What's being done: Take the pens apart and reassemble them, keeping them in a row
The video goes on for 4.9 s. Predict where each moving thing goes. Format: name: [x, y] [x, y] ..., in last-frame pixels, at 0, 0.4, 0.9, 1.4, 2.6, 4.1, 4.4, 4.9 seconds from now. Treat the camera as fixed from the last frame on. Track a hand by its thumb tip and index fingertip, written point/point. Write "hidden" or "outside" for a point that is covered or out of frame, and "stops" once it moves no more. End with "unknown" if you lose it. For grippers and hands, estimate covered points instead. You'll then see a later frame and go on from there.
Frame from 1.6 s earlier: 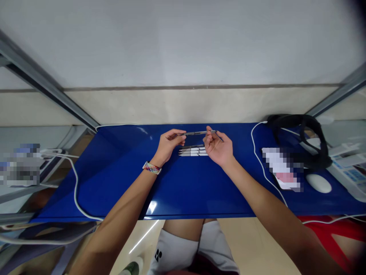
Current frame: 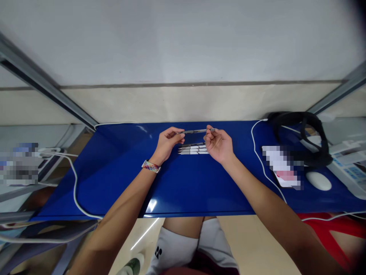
black pen: [195, 131] [195, 131] [195, 131] [195, 131] [196, 140] stops
left hand: [186, 135]/[183, 132] [186, 135]/[183, 132] [185, 135]/[183, 132] [185, 135]/[183, 132] [184, 141]/[186, 140] [178, 129]/[184, 136] stops
right hand: [214, 130]/[210, 125] [214, 131]/[209, 125] [214, 130]/[208, 126] [214, 130]/[209, 125] [208, 138]/[203, 140] [196, 149]/[195, 154] [193, 155]/[195, 156] [194, 156]/[196, 156]

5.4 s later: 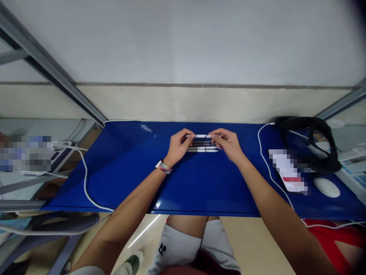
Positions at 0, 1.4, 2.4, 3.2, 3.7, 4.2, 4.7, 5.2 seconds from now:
white pen with grey grip: [202, 136] [202, 132] [203, 133] [209, 129] [212, 128] stops
left hand: [195, 135]/[194, 138] [187, 128]/[188, 133] [189, 130]/[187, 143] [183, 127]/[183, 128] [181, 125]/[179, 135] stops
right hand: [210, 135]/[209, 137] [213, 133]/[212, 130] [213, 133]/[212, 130] [217, 131]/[216, 128] [221, 129]/[219, 126] stops

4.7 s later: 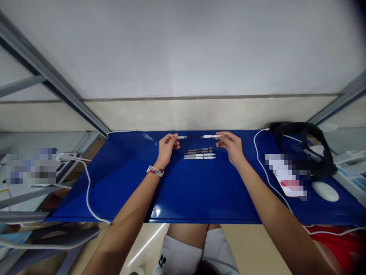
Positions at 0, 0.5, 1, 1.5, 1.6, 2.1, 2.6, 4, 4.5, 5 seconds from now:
white pen with grey grip: [210, 136] [210, 136] [209, 137] [198, 142] [198, 143] [196, 144] [197, 143] [200, 141] stops
left hand: [178, 134]/[177, 142] [178, 134]/[177, 143] [180, 134]/[178, 144] [185, 137]/[183, 151] [183, 136]/[182, 153] [183, 136]/[181, 155] [184, 137]/[181, 147] [185, 139]/[186, 138] [186, 138]/[188, 141] [188, 141]/[189, 141]
right hand: [219, 137]/[217, 134] [219, 136]/[217, 134] [218, 137]/[216, 135] [208, 143]/[206, 141] [208, 144]/[206, 141] [208, 145]/[205, 145] [205, 146]/[204, 141] [208, 142]/[207, 139] stops

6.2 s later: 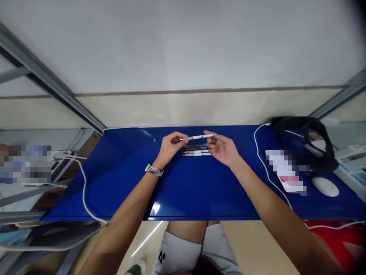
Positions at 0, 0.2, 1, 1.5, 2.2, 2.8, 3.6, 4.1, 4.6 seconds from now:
right hand: [213, 134]/[206, 132] [214, 134]/[206, 131] [216, 132]/[210, 129] [215, 134]/[213, 131] stops

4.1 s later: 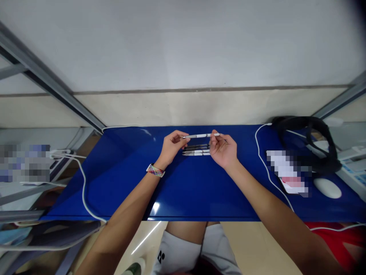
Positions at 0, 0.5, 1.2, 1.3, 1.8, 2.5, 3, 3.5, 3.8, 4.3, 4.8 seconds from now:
white pen with grey grip: [201, 136] [201, 136] [201, 135] [201, 135] [199, 137] [199, 143] stops
left hand: [191, 139]/[188, 137] [192, 139]/[189, 138] [192, 139]/[189, 138] [191, 139]/[188, 138] [189, 139]/[189, 136] [188, 144]/[190, 144] [187, 142]/[189, 143] [185, 135]/[191, 136] [185, 134]/[191, 137] [183, 133]/[188, 137] [187, 136]/[191, 138]
right hand: [219, 136]/[215, 130] [218, 134]/[215, 130] [219, 134]/[216, 130] [219, 131]/[213, 130] [212, 136]/[210, 134] [212, 141]/[208, 142] [212, 142]/[208, 143] [213, 137]/[208, 136] [212, 138]/[206, 138] [200, 154]/[199, 158] [200, 161]/[201, 162]

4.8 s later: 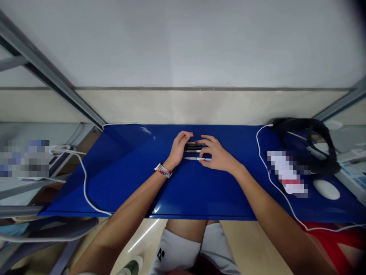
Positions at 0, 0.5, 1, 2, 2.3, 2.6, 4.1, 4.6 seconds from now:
white pen with grey grip: [200, 159] [202, 139] [201, 139] [200, 135] [201, 135] [201, 135] [214, 130] [216, 130]
left hand: [189, 134]/[193, 137] [193, 138]/[194, 140] [189, 133]/[186, 145] [185, 130]/[185, 142] [186, 131]/[186, 143] [191, 137]/[188, 134] [181, 128]/[180, 137] [180, 127]/[179, 137]
right hand: [201, 160]/[202, 161] [209, 140]/[209, 139] [208, 139]/[208, 137] [212, 135]/[212, 133] [212, 135]/[212, 133] [213, 135]/[212, 133] [225, 131]/[223, 129] [228, 131]/[226, 129]

